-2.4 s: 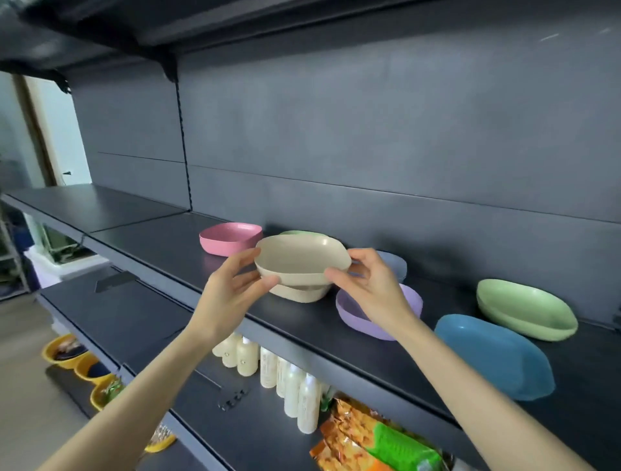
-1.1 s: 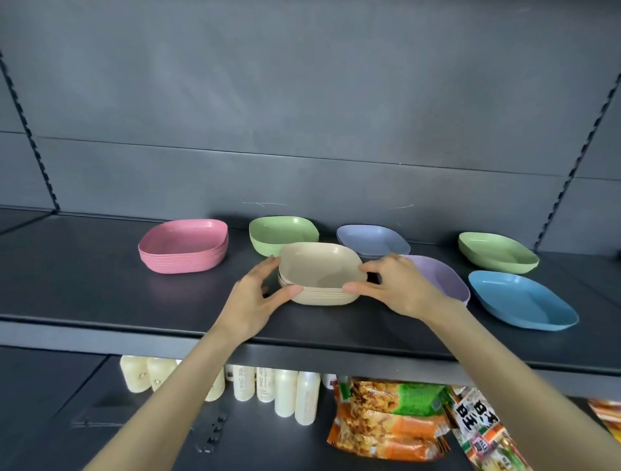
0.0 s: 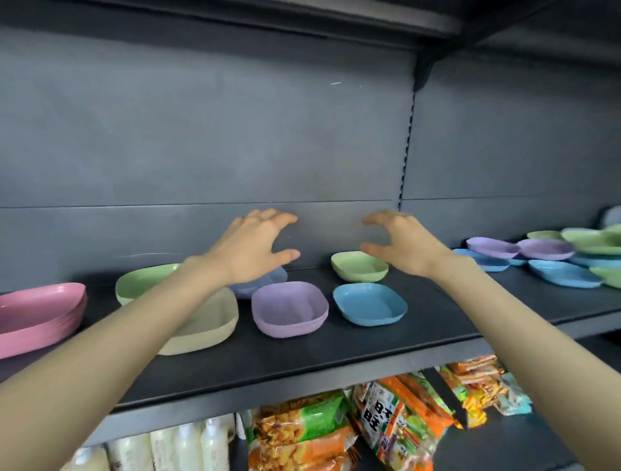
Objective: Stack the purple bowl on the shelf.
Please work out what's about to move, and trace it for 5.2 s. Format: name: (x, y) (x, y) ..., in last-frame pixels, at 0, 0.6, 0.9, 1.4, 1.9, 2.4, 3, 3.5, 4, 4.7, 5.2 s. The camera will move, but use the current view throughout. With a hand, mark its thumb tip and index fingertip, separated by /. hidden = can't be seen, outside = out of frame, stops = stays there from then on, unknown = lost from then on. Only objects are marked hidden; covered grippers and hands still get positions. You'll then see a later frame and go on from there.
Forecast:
purple bowl: (492, 247) (492, 247) (492, 247) (492, 247) (492, 247) (493, 245) (485, 256) (484, 280) (490, 280) (494, 278) (494, 278)
left hand: (300, 248)/(298, 211) (515, 230)/(506, 193) (544, 228)/(532, 199) (528, 239)/(514, 221) (519, 253)/(490, 235) (512, 252)/(481, 238) (498, 267)/(473, 248) (490, 293)/(460, 275) (488, 280)/(464, 268) (539, 253)/(521, 241) (540, 257)/(519, 244)
right hand: (360, 243)/(362, 217) (573, 232)/(565, 205) (594, 230)/(588, 206) (562, 236)/(557, 222) (533, 243)/(522, 233) (521, 249)/(507, 238) (517, 262)/(508, 260) (515, 287)/(505, 282) (522, 279)/(509, 272) (572, 250)/(572, 240) (564, 255)/(565, 242)

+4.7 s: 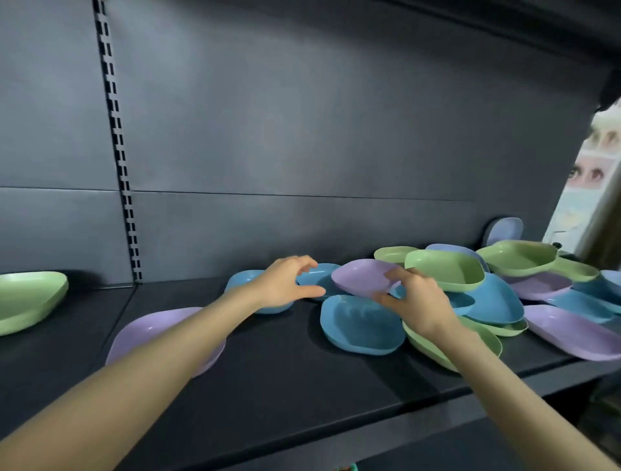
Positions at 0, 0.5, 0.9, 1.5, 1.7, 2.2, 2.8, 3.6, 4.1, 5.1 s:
purple bowl: (160, 335) (160, 335) (160, 335) (160, 335) (160, 335) (160, 335) (169, 365) outside outside hidden
purple bowl: (364, 277) (363, 275) (355, 262) (210, 296) (179, 321) (173, 337) (170, 333) outside outside outside
left hand: (323, 291)/(316, 266) (348, 292)/(341, 267) (337, 274)/(335, 257) (196, 331)/(178, 293) (153, 372)/(139, 317) (148, 376)/(129, 343) (140, 379)/(125, 332) outside outside outside
right hand: (372, 288)/(385, 270) (372, 292)/(387, 271) (363, 275)/(384, 271) (228, 325)/(244, 280) (200, 353)/(213, 304) (181, 374)/(200, 312) (190, 368)/(192, 327) outside outside outside

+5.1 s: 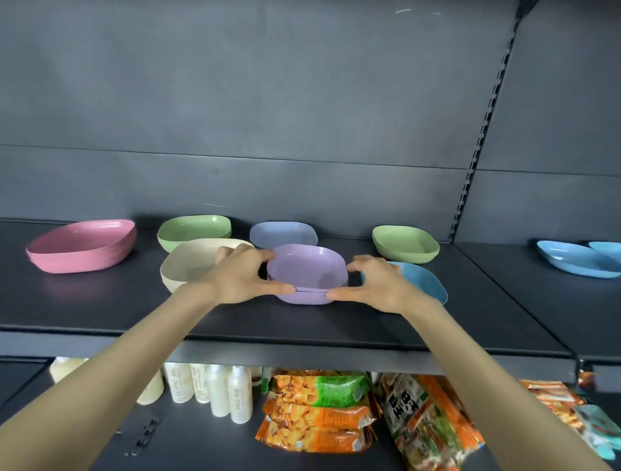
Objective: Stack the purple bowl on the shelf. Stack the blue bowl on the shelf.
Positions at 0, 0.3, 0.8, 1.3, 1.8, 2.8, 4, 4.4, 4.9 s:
blue bowl: outside outside outside outside outside outside (560, 248) (546, 255) (543, 260)
left hand: (297, 287)/(285, 264) (297, 283)/(282, 249) (304, 271)/(293, 248) (451, 224)/(449, 188) outside outside (603, 257)/(572, 239) (578, 263)/(553, 245) (579, 276)/(553, 249)
right hand: (324, 290)/(343, 279) (323, 290)/(339, 260) (336, 287)/(345, 260) (520, 229)/(524, 194) outside outside outside outside/(615, 265) (617, 269)/(606, 253)

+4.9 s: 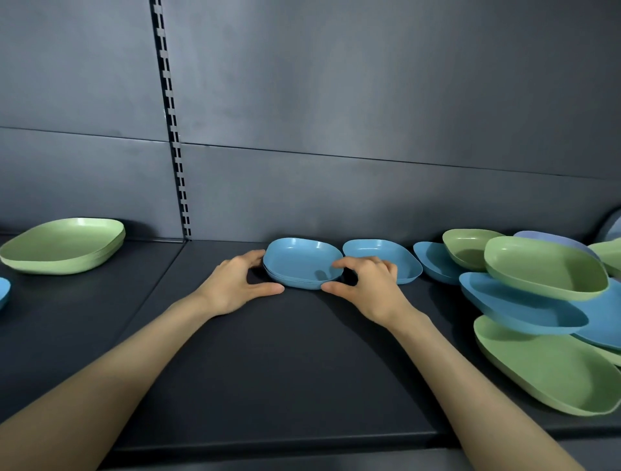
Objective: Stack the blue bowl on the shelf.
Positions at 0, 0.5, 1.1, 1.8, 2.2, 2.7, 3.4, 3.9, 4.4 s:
blue bowl: (303, 261) (325, 238) (359, 246) (359, 253) (358, 255) (346, 233) (100, 224) outside outside
blue bowl: (303, 285) (327, 262) (362, 264) (362, 268) hidden hidden hidden hidden hidden
blue bowl: (388, 257) (388, 257) (388, 257) (388, 257) (362, 275) (352, 252) hidden hidden hidden
left hand: (281, 287)/(275, 251) (305, 261)/(300, 234) (340, 263)/(334, 237) (341, 269)/(334, 246) (341, 279)/(334, 247) (328, 257)/(317, 224) (60, 273)/(29, 214) outside outside
right hand: (321, 279)/(332, 256) (350, 259)/(361, 235) (380, 261)/(393, 241) (377, 268)/(392, 249) (372, 275)/(382, 255) (366, 252)/(379, 231) (130, 251)/(148, 214) outside outside

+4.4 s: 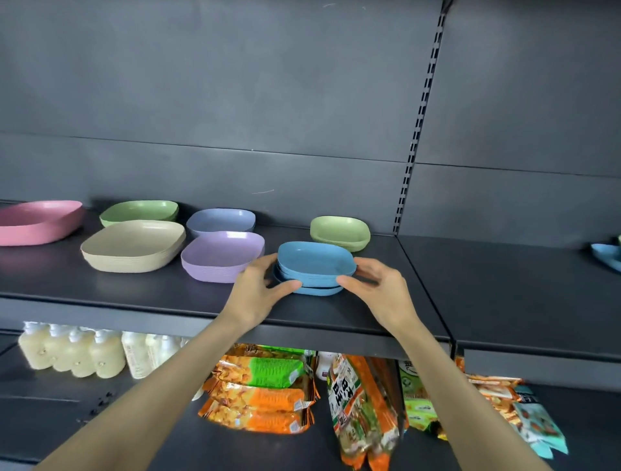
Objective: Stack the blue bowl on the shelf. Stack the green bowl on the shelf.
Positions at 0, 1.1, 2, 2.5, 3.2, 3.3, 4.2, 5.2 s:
green bowl: outside outside outside outside outside outside outside (540, 219)
left hand: (298, 282)/(294, 255) (299, 279)/(286, 250) outside outside outside outside outside (484, 244)/(456, 215)
right hand: (339, 277)/(344, 258) (352, 275)/(363, 259) outside outside outside outside outside (533, 244)/(505, 202)

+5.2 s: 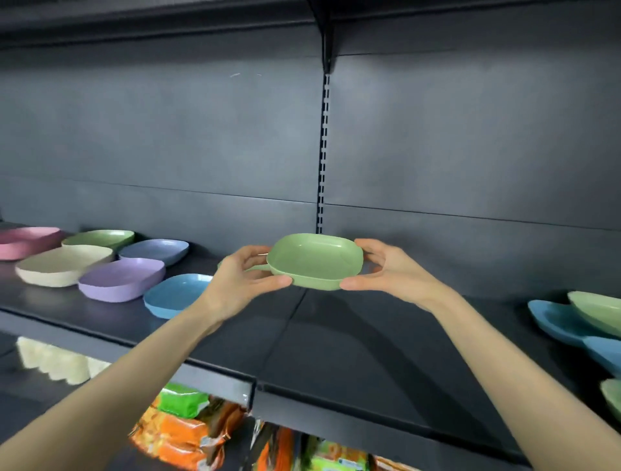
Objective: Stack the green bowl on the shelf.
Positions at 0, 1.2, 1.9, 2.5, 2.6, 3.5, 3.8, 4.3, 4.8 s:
green bowl: (314, 260) (78, 221) (51, 212) (47, 215) (45, 215) (5, 208) (5, 208) hidden hidden
left hand: (289, 283)/(276, 253) (57, 236)/(53, 218) (51, 231)/(58, 219) (62, 239)/(69, 231) (61, 241)/(68, 234) (86, 214)/(106, 195) (116, 203)/(133, 172) (186, 280)/(214, 212) (398, 300)/(422, 226)
right hand: (340, 287)/(344, 244) (111, 242)/(119, 221) (77, 233)/(110, 218) (97, 243)/(108, 228) (91, 243)/(117, 230) (127, 219)/(148, 205) (159, 212)/(179, 183) (275, 325)/(322, 263) (551, 369)/(600, 297)

